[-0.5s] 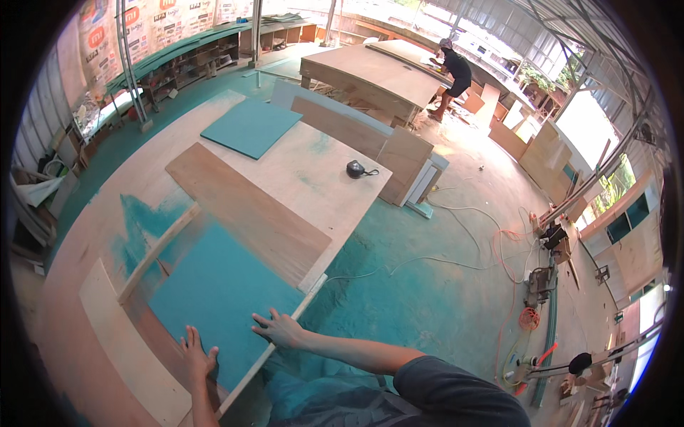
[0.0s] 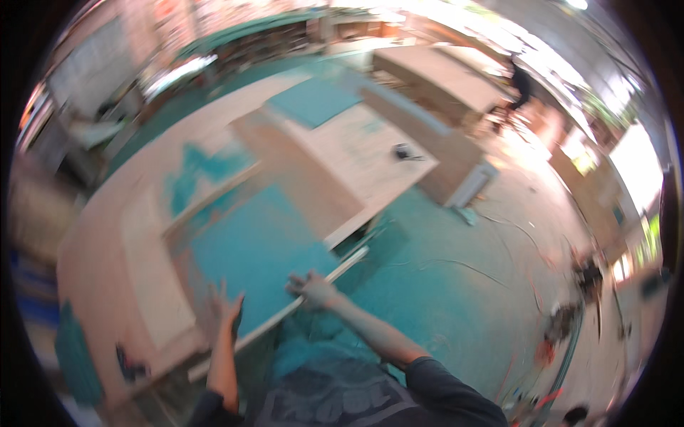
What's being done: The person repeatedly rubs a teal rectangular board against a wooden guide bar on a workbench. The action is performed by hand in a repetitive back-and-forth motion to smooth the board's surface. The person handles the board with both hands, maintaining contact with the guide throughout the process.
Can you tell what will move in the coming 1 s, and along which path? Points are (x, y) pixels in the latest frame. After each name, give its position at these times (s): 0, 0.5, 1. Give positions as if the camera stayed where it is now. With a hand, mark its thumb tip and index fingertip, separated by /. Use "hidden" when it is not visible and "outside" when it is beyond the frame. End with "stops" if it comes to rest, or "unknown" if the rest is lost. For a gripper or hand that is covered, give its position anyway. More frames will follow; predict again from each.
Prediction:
right hand: (306, 307)/(292, 289) (327, 267)/(337, 244) (326, 262)/(342, 251)

